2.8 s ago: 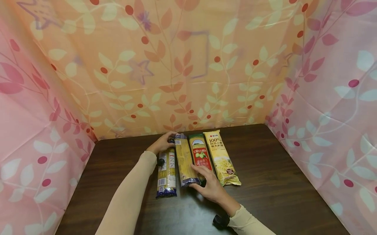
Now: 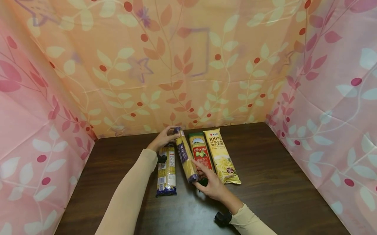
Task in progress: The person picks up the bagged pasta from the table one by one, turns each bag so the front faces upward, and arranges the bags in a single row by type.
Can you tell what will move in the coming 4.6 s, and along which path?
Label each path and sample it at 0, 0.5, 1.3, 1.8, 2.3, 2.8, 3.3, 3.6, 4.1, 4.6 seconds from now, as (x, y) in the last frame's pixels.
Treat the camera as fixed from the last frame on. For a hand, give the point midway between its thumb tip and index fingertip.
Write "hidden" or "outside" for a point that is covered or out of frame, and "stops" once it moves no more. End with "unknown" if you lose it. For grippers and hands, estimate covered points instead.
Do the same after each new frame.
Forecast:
right hand: (192, 173) (190, 175) (190, 173) (191, 173) (188, 175) (187, 177) (185, 178) stops

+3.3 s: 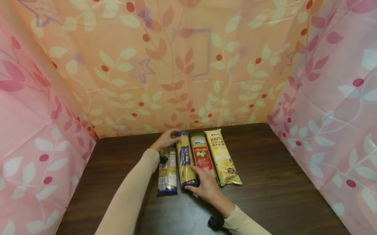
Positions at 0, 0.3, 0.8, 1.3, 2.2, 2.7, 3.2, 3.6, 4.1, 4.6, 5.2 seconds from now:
left hand: (181, 135) (181, 136) (180, 137) (180, 137) (179, 138) (173, 137) (164, 138) (162, 139) stops
right hand: (186, 178) (185, 179) (184, 179) (185, 178) (185, 179) (184, 179) (174, 181) (170, 183) stops

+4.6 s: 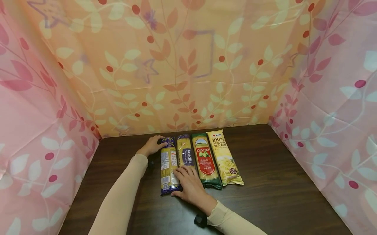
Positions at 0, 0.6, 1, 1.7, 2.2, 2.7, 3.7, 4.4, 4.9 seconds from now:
yellow spaghetti bag with blue-purple ends: (169, 164) (169, 164) (170, 163) (171, 161) (174, 160) (176, 158) (180, 155) (181, 153) (182, 152)
left hand: (165, 141) (165, 141) (165, 140) (166, 137) stops
right hand: (170, 183) (171, 182) (170, 182) (173, 176) (176, 176) (178, 175) (183, 171) (185, 168) (187, 165)

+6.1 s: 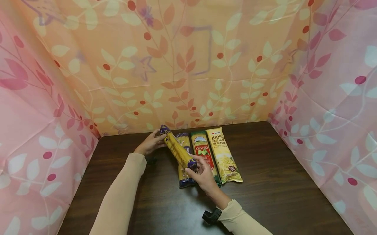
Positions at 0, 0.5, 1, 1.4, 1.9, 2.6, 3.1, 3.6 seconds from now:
yellow spaghetti bag with blue-purple ends: (178, 149) (175, 151) (172, 153) (171, 156) (169, 157) (166, 160) stops
right hand: (187, 163) (182, 167) (179, 167) (175, 170) (173, 172) (168, 177) (165, 180) (164, 181)

